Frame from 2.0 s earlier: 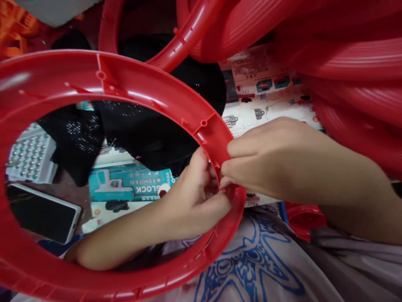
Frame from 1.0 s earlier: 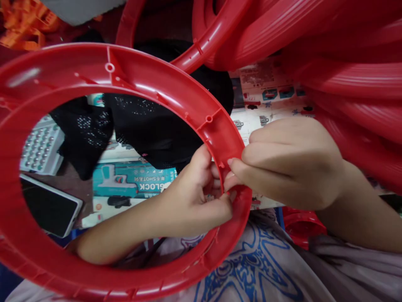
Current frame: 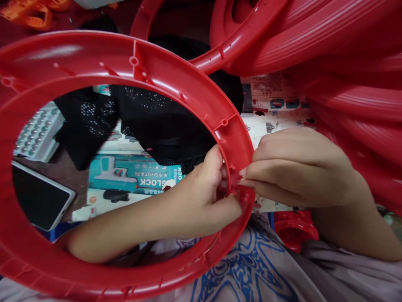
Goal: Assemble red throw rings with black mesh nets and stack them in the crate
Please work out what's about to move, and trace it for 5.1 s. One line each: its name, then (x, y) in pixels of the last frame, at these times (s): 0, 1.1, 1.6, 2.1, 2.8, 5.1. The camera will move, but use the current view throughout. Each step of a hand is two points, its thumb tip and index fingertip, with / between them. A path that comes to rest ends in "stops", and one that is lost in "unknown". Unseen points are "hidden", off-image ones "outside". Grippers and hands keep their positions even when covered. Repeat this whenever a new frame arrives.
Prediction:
red plastic ring half: (119, 169) (171, 204) (194, 177) (155, 190) (102, 194) (129, 206)
left hand: (244, 199)/(248, 163) (245, 184)/(240, 157) (233, 186)/(230, 154) (245, 218)/(241, 176) unknown

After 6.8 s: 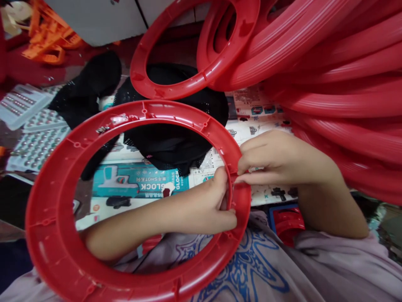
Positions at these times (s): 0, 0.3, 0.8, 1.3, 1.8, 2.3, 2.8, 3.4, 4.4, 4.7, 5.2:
red plastic ring half: (144, 201) (145, 200) (147, 203) (151, 204) (138, 198) (141, 199) (147, 203) (137, 195) (141, 203) (128, 194) (140, 199)
left hand: (234, 214)/(238, 183) (234, 216)/(237, 182) (238, 218)/(239, 185) (246, 186)/(241, 167) (235, 201)/(235, 172) (241, 207)/(240, 173) (237, 171)/(227, 156) (237, 196)/(237, 165) (233, 172)/(226, 153) (230, 195)/(236, 162) (235, 211)/(239, 185)
right hand: (235, 178)/(241, 179) (235, 174)/(242, 178) (234, 172)/(242, 174) (233, 171)/(241, 172) (237, 167)/(235, 170) (235, 166)/(233, 168) (229, 156)/(236, 158) (234, 156)/(227, 162) (229, 152)/(231, 151) (234, 159)/(228, 160) (234, 165)/(233, 168)

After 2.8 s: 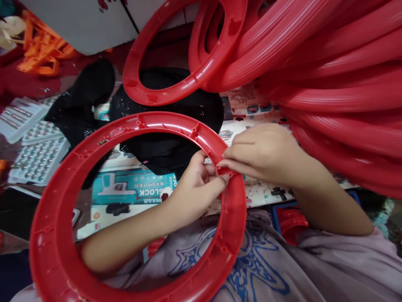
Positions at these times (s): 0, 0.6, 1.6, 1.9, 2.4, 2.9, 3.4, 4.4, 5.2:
red plastic ring half: (142, 211) (131, 204) (135, 212) (122, 203) (135, 207) (139, 206) (144, 209) (137, 208) (130, 206)
left hand: (233, 174)/(223, 159) (234, 199)/(233, 166) (229, 175)/(222, 155) (227, 198)/(233, 164) (233, 214)/(236, 187) (243, 214)/(245, 183) (244, 195)/(241, 169) (241, 208)/(241, 176) (235, 196)/(240, 166)
right hand: (224, 159)/(232, 160) (228, 159)/(222, 165) (223, 154)/(226, 153) (228, 162)/(222, 163) (229, 167)/(228, 171) (233, 171)/(245, 175) (235, 170)/(251, 175) (229, 166)/(229, 170) (231, 163)/(227, 167)

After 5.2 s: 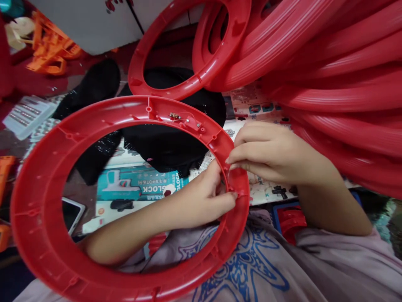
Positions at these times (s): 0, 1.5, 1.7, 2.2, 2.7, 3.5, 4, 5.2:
red plastic ring half: (137, 200) (145, 202) (148, 200) (155, 208) (140, 203) (148, 203) (147, 204) (140, 211)
left hand: (237, 193)/(243, 164) (236, 199)/(237, 175) (240, 199)/(243, 174) (240, 173)/(237, 164) (233, 190)/(237, 166) (242, 196)/(243, 174) (241, 199)/(242, 179) (235, 193)/(238, 171)

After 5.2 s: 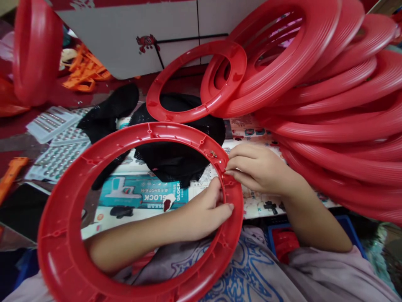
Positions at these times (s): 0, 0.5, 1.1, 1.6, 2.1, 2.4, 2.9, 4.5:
red plastic ring half: (146, 215) (146, 217) (144, 217) (145, 216) (147, 218) (148, 220) (146, 218) (146, 177)
left hand: (231, 205)/(234, 185) (235, 205)/(233, 187) (231, 203)/(232, 183) (234, 204)/(234, 182) (233, 207)/(234, 182) (234, 208)/(235, 187) (232, 208)/(233, 183) (269, 213)/(245, 198)
right hand: (229, 171)/(227, 172) (228, 173)/(228, 173) (225, 178)/(225, 181) (226, 171)/(221, 170) (228, 174)/(224, 179) (225, 173)/(222, 178) (227, 174)/(227, 175) unknown

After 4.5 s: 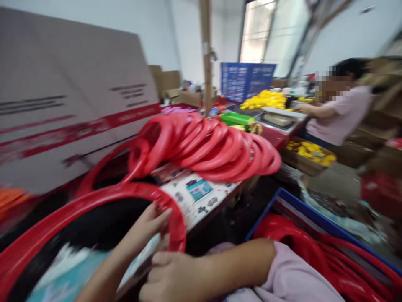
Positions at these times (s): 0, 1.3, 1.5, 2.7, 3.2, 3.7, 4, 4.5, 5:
red plastic ring half: (82, 260) (162, 219) (160, 214) (160, 214) (160, 214) (160, 214) (160, 214) (163, 233) (161, 232)
black mesh net with white logo: hidden outside hidden hidden hidden (111, 241) (110, 207) (117, 216) (119, 212)
left hand: (178, 210)/(171, 215) outside outside unknown

